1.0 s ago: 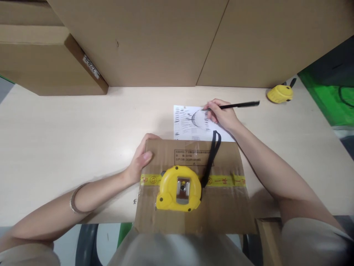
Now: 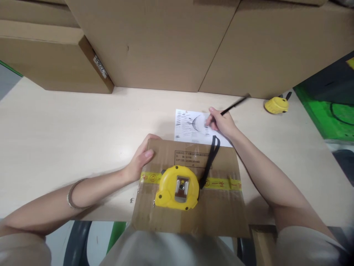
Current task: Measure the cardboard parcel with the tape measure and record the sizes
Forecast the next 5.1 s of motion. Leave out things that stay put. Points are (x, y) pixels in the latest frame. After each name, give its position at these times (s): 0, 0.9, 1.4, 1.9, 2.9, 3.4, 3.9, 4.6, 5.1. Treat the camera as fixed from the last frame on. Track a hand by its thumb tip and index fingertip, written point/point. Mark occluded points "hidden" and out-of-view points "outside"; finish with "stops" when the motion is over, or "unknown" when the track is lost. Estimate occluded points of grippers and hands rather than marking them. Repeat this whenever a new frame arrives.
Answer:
small cardboard parcel with yellow tape: (191, 186) (190, 187) (190, 187) (190, 187) (190, 187) (190, 192) (188, 199) (191, 187) (190, 190)
yellow tape measure with black strap: (178, 188) (178, 188) (178, 188) (178, 188) (178, 188) (188, 187) (162, 179) (277, 193) (179, 181)
black pen: (228, 109) (224, 114) (228, 102) (220, 101) (193, 129) stops
left hand: (151, 149)/(159, 145) (150, 149)/(159, 145) (151, 149)/(160, 145) (150, 149)/(160, 145) (152, 151)/(158, 137) (153, 151)/(168, 151) (143, 153)/(164, 155) (152, 167)/(164, 153) (149, 157)/(163, 151)
right hand: (207, 105)/(206, 123) (203, 112)/(203, 107) (205, 107)/(203, 111) (202, 113)/(203, 118) (207, 117)/(205, 112) (182, 208)/(185, 174) (156, 185)/(139, 172) (265, 200)/(264, 183) (182, 180)/(162, 173)

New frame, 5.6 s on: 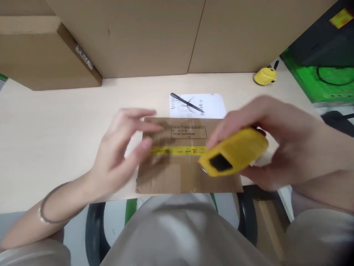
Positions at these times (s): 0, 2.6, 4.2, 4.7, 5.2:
small cardboard parcel with yellow tape: (189, 155) (192, 131) (193, 142) (187, 146) (182, 149)
yellow tape measure with black strap: (235, 152) hidden hidden (202, 142) (184, 141)
left hand: (151, 140)/(164, 130) (149, 173)/(133, 116) (152, 171)/(131, 112) unknown

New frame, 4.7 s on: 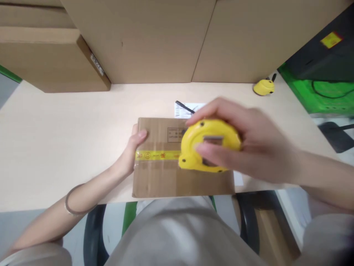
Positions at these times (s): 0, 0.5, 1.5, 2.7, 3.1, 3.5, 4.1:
small cardboard parcel with yellow tape: (192, 150) (186, 153) (184, 152) (182, 156) stops
yellow tape measure with black strap: (210, 146) (190, 145) stops
black pen: (186, 108) (186, 108) (224, 99) (216, 101) stops
right hand: (192, 143)/(193, 127) (203, 102)/(209, 108) (196, 102)/(205, 105) (190, 109)/(199, 108) (189, 108)/(199, 109) (190, 112)/(198, 111) (189, 112)/(197, 111)

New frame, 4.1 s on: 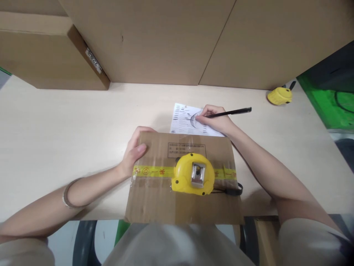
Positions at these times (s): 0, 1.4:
black pen: (225, 113) (202, 119)
left hand: (144, 145)/(153, 135) (143, 145)/(157, 144)
right hand: (194, 120)/(202, 119) (201, 174)/(193, 139)

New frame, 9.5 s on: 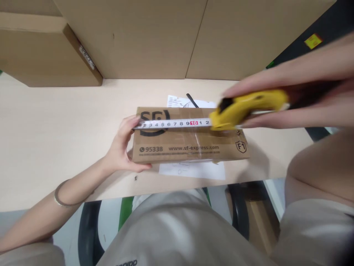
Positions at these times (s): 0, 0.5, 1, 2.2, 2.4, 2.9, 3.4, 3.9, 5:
small cardboard parcel with yellow tape: (189, 136) (179, 147) (170, 147) (170, 153) (175, 155) (178, 156) stops
yellow tape measure with black strap: hidden hidden (180, 154) (187, 153) stops
black pen: (192, 101) (192, 101) (192, 101) (211, 92) (214, 94) (222, 92) (218, 91) (219, 90) (221, 87)
left hand: (148, 171)/(133, 118) (122, 118)/(143, 114) (139, 118)/(146, 118) (133, 121)/(144, 122) (136, 125)/(146, 126) (137, 127)/(147, 126) stops

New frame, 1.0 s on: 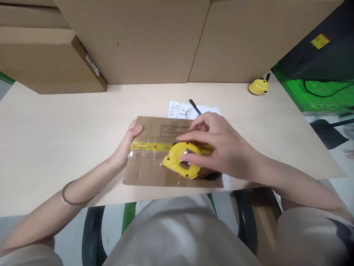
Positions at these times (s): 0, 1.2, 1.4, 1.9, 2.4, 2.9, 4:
small cardboard parcel with yellow tape: (174, 152) (174, 158) (178, 160) (181, 161) stops
yellow tape measure with black strap: (184, 160) (192, 160) stops
black pen: (196, 108) (214, 96) (217, 97) (226, 95) (222, 93) (222, 92) (225, 90)
left hand: (143, 124)/(149, 122) (137, 126)/(147, 126) (140, 130)/(149, 130) (140, 133)/(150, 131) stops
right hand: (183, 147)/(181, 137) (192, 98)/(200, 102) (189, 104)/(200, 103) (194, 106)/(205, 103) (194, 103)/(205, 103) (194, 105)/(205, 104) (196, 104)/(207, 103)

